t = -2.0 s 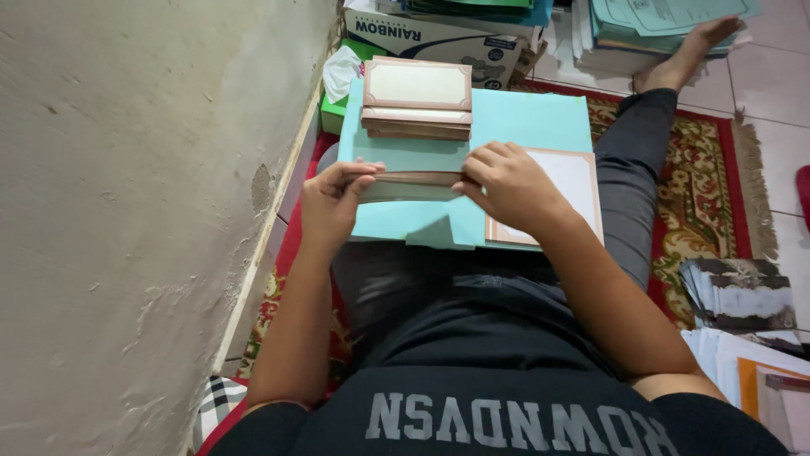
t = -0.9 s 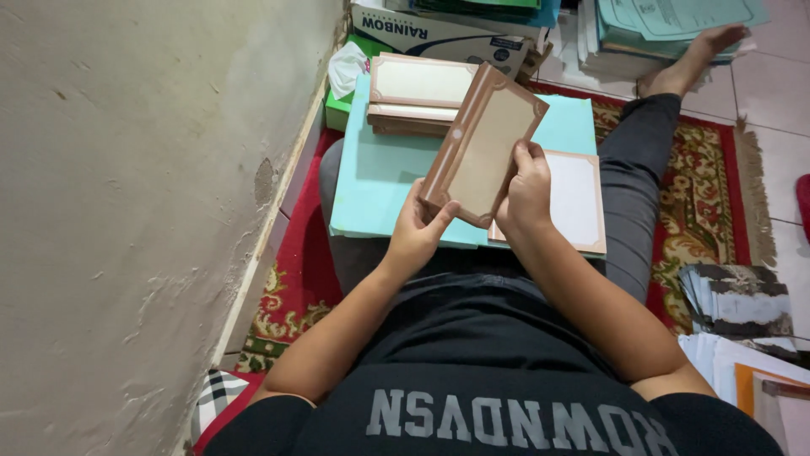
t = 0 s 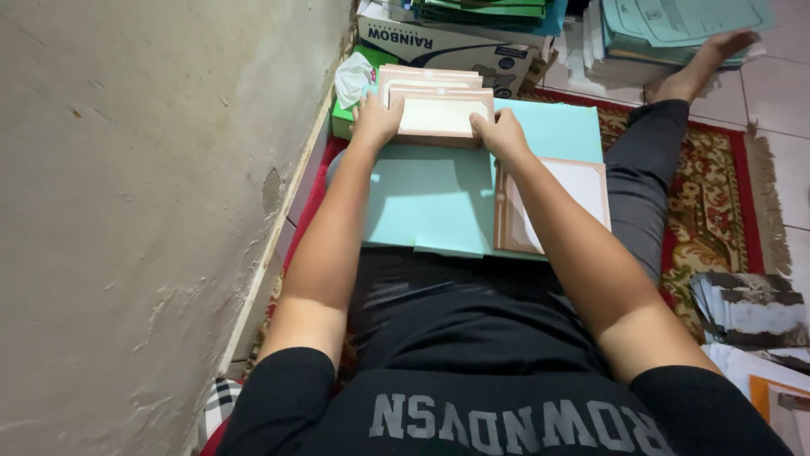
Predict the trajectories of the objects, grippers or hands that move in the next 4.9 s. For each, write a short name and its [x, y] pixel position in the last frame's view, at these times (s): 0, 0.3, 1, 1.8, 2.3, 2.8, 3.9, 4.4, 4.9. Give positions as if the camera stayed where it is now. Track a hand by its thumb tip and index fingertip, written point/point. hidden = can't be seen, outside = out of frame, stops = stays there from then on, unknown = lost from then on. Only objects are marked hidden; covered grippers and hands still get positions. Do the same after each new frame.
stack of folded brown cards: [432, 91] [437, 101] [434, 101] [418, 165] [413, 187] [381, 181] [386, 183] [419, 174] [407, 178]
left hand: [404, 94]/[371, 92] [407, 105]/[383, 106] [397, 101]/[391, 102] [391, 174]/[370, 141] [412, 220]/[374, 150] [414, 217]/[383, 159] [408, 215]/[385, 165] [408, 194]/[387, 166] [417, 201]/[379, 148]
right hand: [468, 117]/[490, 119] [472, 112]/[484, 118] [461, 101]/[473, 112] [468, 187]/[488, 160] [474, 224]/[476, 190] [424, 208]/[420, 149] [403, 221]/[388, 161] [469, 195]/[487, 170] [464, 196]/[480, 156]

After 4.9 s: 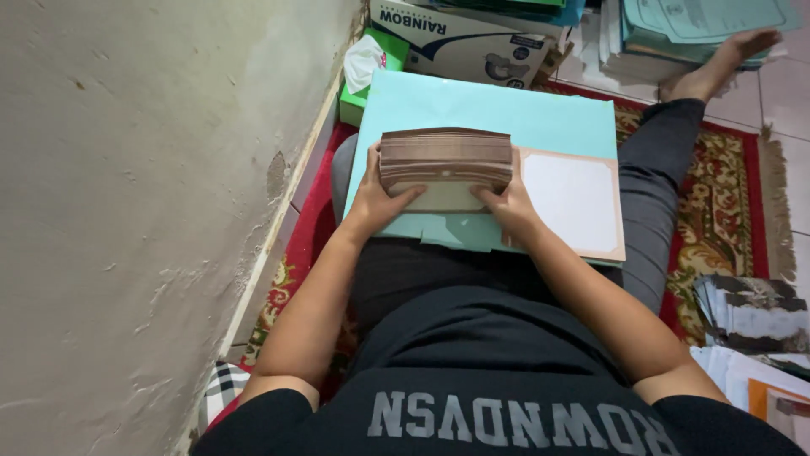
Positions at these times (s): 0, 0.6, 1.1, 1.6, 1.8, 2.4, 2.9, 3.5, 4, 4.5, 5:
stack of folded brown cards: [445, 167] [442, 156] [442, 156] [443, 155] [442, 155] [442, 164] [445, 160] [448, 88] [448, 95] [452, 92] [451, 89]
left hand: [427, 191]/[390, 134] [422, 174]/[375, 136] [422, 179]/[398, 150] [422, 177]/[403, 143] [421, 179]/[396, 139] [417, 182]/[391, 141] [404, 178]/[390, 146] [414, 76]/[401, 64] [436, 84]/[434, 59] [448, 66]/[440, 47] [565, 195]/[573, 191]
right hand: [475, 188]/[494, 147] [467, 179]/[489, 147] [469, 182]/[486, 147] [469, 175]/[478, 141] [473, 176]/[502, 129] [473, 183]/[477, 164] [478, 179]/[477, 175] [477, 90]/[491, 97] [496, 89]/[515, 115] [518, 327]/[550, 324] [513, 271]/[514, 269]

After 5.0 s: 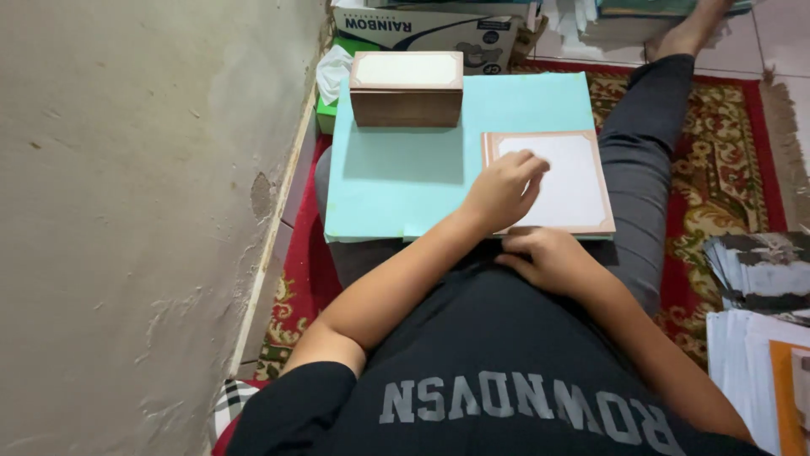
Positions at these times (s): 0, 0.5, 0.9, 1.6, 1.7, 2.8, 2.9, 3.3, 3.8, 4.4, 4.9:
left hand: [541, 176]/[548, 171] [527, 199]/[528, 193] [418, 101]/[406, 77] [409, 120]/[406, 98] [414, 116]/[410, 87] [411, 118]/[404, 95] [404, 119]/[383, 88] [393, 119]/[368, 82] [396, 117]/[377, 92] [391, 112]/[376, 92] [377, 96]/[358, 65]
right hand: [500, 259]/[501, 257] [531, 181]/[540, 197] [480, 107]/[482, 85] [448, 107]/[447, 114] [446, 108]/[450, 116] [449, 118]/[440, 116] [441, 115]/[438, 113] [447, 122]/[444, 105] [446, 119]/[457, 92] [452, 115]/[448, 96] [459, 140]/[463, 93]

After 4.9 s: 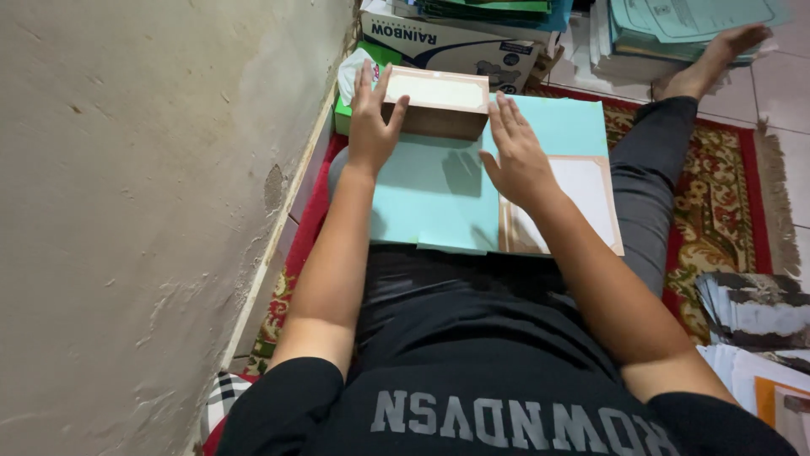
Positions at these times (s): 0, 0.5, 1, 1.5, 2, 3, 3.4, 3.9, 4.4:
left hand: [406, 97]/[391, 64] [561, 327]/[555, 323] [559, 223]/[565, 200] [558, 262]/[574, 210] [560, 255]/[574, 218] [558, 256]/[570, 215] [569, 252]/[575, 215] [563, 240]/[568, 204] [557, 226]/[559, 205]
right hand: [480, 149]/[490, 104] [578, 208]/[581, 195] [566, 221]/[579, 206] [571, 217]/[582, 205] [592, 221]/[612, 207] [598, 240]/[616, 228] [599, 243]/[615, 229] [617, 235]/[620, 215] [618, 240]/[616, 214]

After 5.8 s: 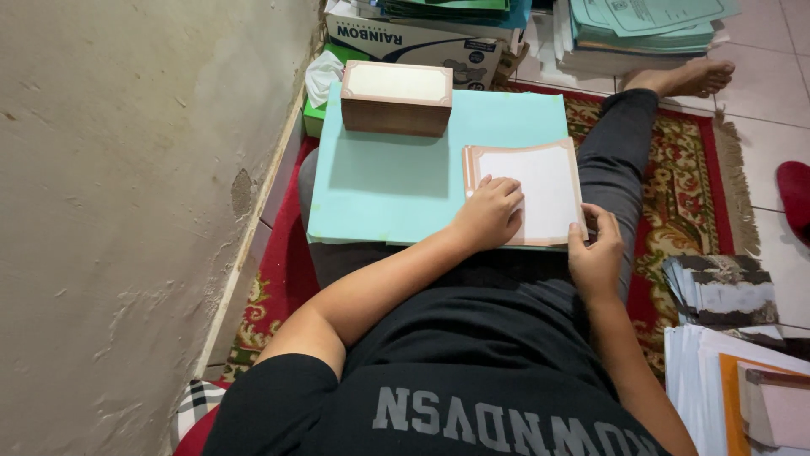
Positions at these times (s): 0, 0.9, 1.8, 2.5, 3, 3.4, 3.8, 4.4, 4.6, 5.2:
brown-bordered card sheet: [523, 194] [513, 187] [526, 192] [527, 193] [525, 192] [523, 191] [516, 190] [493, 186] [494, 193] [495, 199]
left hand: [520, 215]/[521, 201] [528, 193]/[514, 205] [531, 225]/[530, 193] [528, 235]/[524, 187] [525, 242]/[518, 183] [528, 244]/[523, 186] [526, 242]/[522, 185] [527, 200]/[538, 176] [517, 193]/[523, 170] [513, 181]/[512, 153]
right hand: [575, 223]/[583, 203] [532, 235]/[533, 212] [553, 222]/[557, 217] [554, 220]/[569, 201] [554, 220]/[569, 201] [540, 230]/[548, 203] [527, 254]/[529, 214] [489, 274]/[501, 224] [501, 273]/[509, 224] [530, 228]/[521, 189]

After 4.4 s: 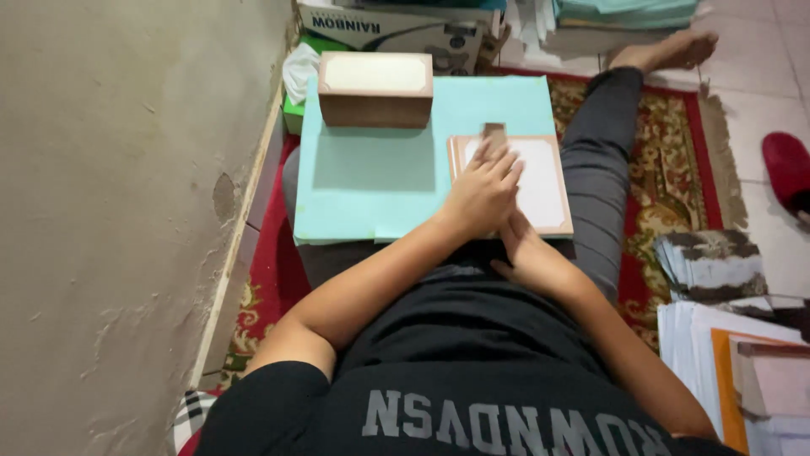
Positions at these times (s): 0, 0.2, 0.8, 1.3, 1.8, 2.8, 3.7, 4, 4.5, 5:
brown-bordered card sheet: [481, 175] [482, 182] [484, 187] [482, 186] [481, 186] [483, 188] [486, 189] [482, 185] [480, 182] [434, 176]
left hand: [516, 187]/[526, 161] [506, 180]/[511, 156] [501, 168]/[499, 139] [496, 168]/[494, 138] [495, 167]/[492, 137] [496, 168]/[493, 138] [504, 160]/[507, 135] [510, 201]/[508, 164] [517, 244]/[518, 211] [434, 227]/[471, 199]
right hand: [482, 264]/[491, 213] [494, 262]/[499, 211] [521, 215]/[510, 175] [511, 181]/[499, 148] [511, 188]/[500, 154] [513, 185]/[506, 150] [519, 218]/[512, 180] [513, 197]/[509, 159] [537, 162]/[530, 135] [528, 165]/[521, 151]

